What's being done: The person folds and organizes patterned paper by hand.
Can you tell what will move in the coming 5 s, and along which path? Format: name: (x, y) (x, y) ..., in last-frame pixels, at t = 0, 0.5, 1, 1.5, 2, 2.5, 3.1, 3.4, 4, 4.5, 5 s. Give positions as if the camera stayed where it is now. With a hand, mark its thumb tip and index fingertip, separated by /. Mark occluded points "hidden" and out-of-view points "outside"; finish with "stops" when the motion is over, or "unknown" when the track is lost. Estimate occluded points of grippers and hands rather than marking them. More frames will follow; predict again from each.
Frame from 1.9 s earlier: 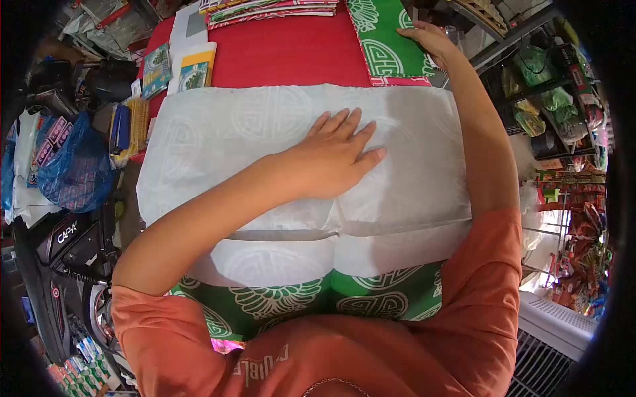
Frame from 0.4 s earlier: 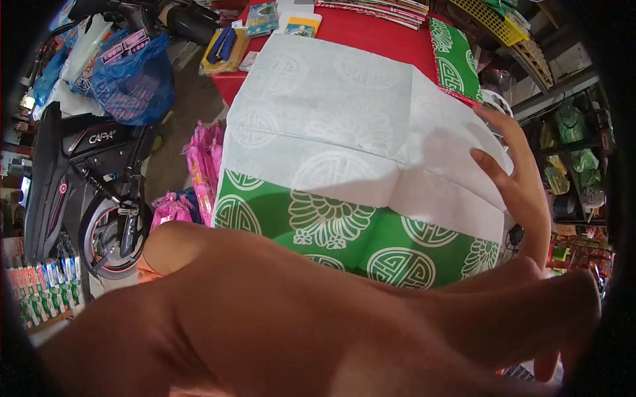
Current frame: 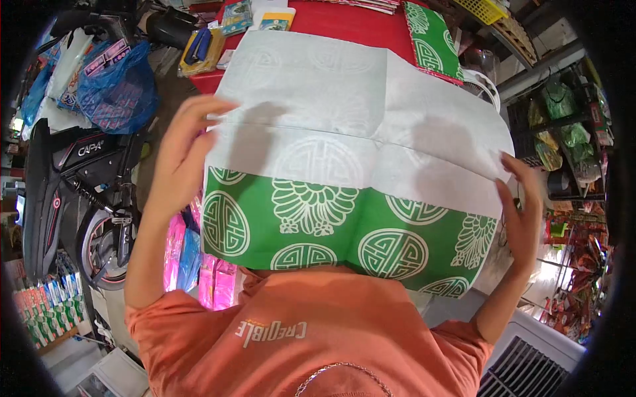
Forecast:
large green paper sheet with white patterns: (348, 164) (348, 164) (349, 175) (346, 206) (333, 217) (351, 210) (349, 217) (355, 217) (359, 196) (368, 139) (334, 43)
left hand: (214, 136)/(228, 107) (199, 228)/(208, 206) (208, 245)/(210, 227) (142, 262)/(145, 234) (118, 150)/(126, 151) (233, 118)/(233, 103) (401, 155)/(403, 142) (403, 154)/(403, 148) (408, 153)/(400, 137) (434, 38)/(432, 21) unknown
right hand: (500, 186)/(508, 158) (470, 268)/(487, 262) (465, 293)/(475, 287) (513, 295)/(524, 276) (522, 248)/(520, 238) (488, 251)/(485, 244) (449, 186)/(452, 168) (423, 177)/(429, 171) (435, 134)/(427, 102) (504, 82)/(516, 52) (489, 78)/(438, 70)

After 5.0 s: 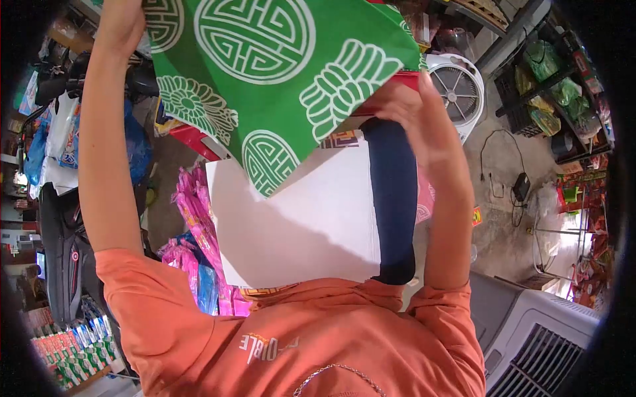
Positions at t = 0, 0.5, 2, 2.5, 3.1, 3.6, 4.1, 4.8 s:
large green paper sheet with white patterns: (278, 74) (263, 70) outside (191, 20) (168, 44) outside (206, 12) outside
right hand: (425, 68)/(373, 77) (406, 16)/(371, 5) (241, 67)/outside outside outside unknown

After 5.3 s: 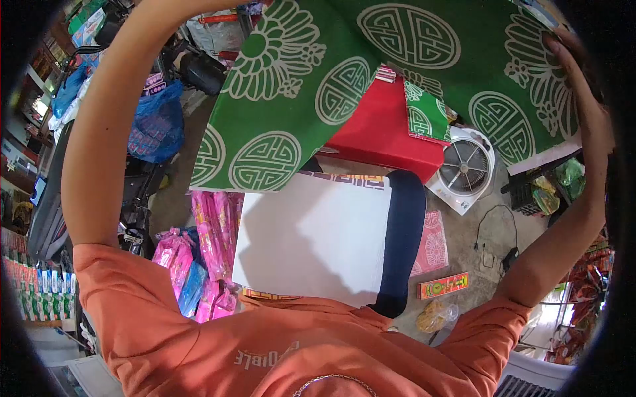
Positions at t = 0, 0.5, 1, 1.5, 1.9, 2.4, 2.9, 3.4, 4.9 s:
large green paper sheet with white patterns: (373, 45) (341, 38) (354, 26) (356, 64) (408, 87) (393, 96) (369, 91) (330, 101) (365, 96)
right hand: (562, 46)/(560, 37) (429, 175)/(453, 94) (516, 35)/(515, 20) (506, 32)/(496, 30) (534, 19)/(527, 13) (543, 50)/(534, 43) (449, 28)/(438, 32) (404, 102)/(393, 98) (443, 95)/(436, 96)

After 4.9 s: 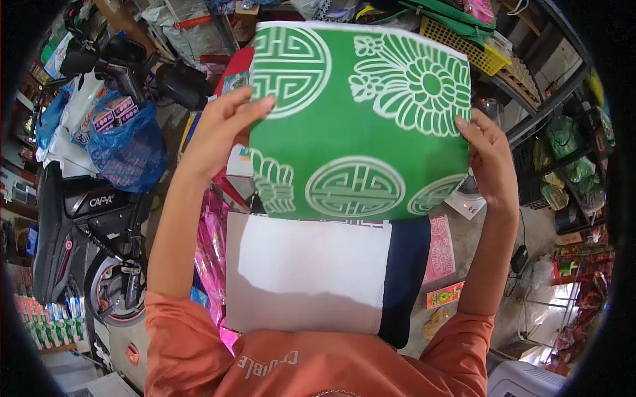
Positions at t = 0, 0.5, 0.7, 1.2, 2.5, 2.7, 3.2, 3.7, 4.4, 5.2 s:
large green paper sheet with white patterns: (358, 129) (349, 167) (349, 172) (353, 173) (352, 182) (355, 182) (354, 181) (358, 185) (361, 194) (359, 204)
left hand: (267, 103)/(277, 99) (275, 136)/(280, 121) (298, 266)/(329, 259) (306, 274)/(357, 271) (296, 143)/(301, 130) (294, 143)/(300, 128) (292, 142)/(301, 130) (302, 152)/(307, 145) (291, 143)/(298, 146) (338, 178)/(337, 163)
right hand: (464, 122)/(453, 120) (421, 138)/(417, 132) (412, 139)/(409, 136) (414, 145)/(418, 135) (417, 155)/(413, 149) (421, 156)/(416, 148) (425, 160)/(419, 148) (418, 164)/(414, 157) (434, 163)/(425, 162) (424, 176)/(423, 141)

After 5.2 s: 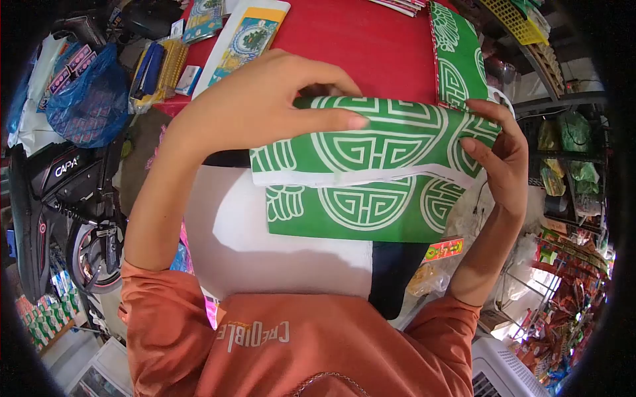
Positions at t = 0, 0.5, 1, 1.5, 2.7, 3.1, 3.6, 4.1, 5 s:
large green paper sheet with white patterns: (373, 167) (383, 190) (382, 201) (385, 203) (389, 216) (373, 198) (375, 194) (376, 155) (377, 78)
left hand: (348, 129)/(346, 104) (375, 153)/(373, 123) (382, 166)/(378, 144) (386, 168)/(380, 150) (393, 173)/(388, 154) (381, 151)/(368, 142) (368, 149)/(360, 131) (353, 113)/(354, 107) (322, 87)/(338, 95)
right hand: (463, 144)/(468, 97) (426, 157)/(429, 125) (420, 166)/(425, 148) (421, 170)/(426, 154) (448, 178)/(451, 165) (497, 163)/(497, 161) (491, 149)/(495, 153) (535, 117)/(513, 82) (464, 107)/(455, 91)

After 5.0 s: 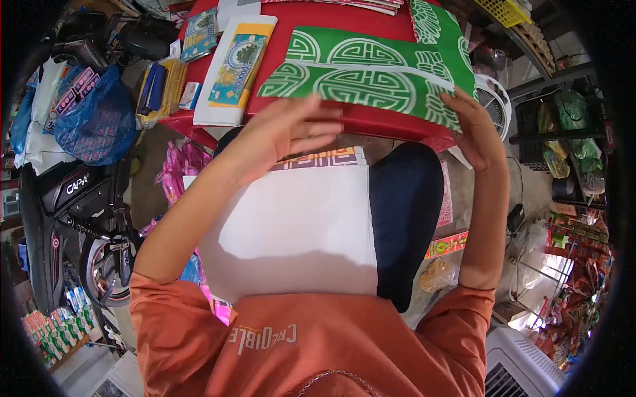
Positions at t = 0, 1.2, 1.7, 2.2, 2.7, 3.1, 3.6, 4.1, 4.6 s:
large green paper sheet with white patterns: (363, 77) (372, 64) (360, 91) (352, 89) (341, 72) (337, 78) (344, 90) stops
left hand: (308, 91)/(326, 97) (297, 65)/(284, 38) (333, 100)/(323, 70) (322, 86)/(317, 69) (273, 74)/(275, 60) (267, 98)/(267, 84) (279, 125)/(278, 100) (277, 111)/(266, 76) (278, 119)/(273, 96)
right hand: (447, 94)/(439, 81) (437, 107)/(444, 87) (404, 116)/(416, 80) (418, 106)/(418, 87) (415, 87)/(413, 75) (416, 97)/(416, 85) (426, 122)/(427, 109) (410, 110)/(430, 82) (410, 109)/(426, 78)

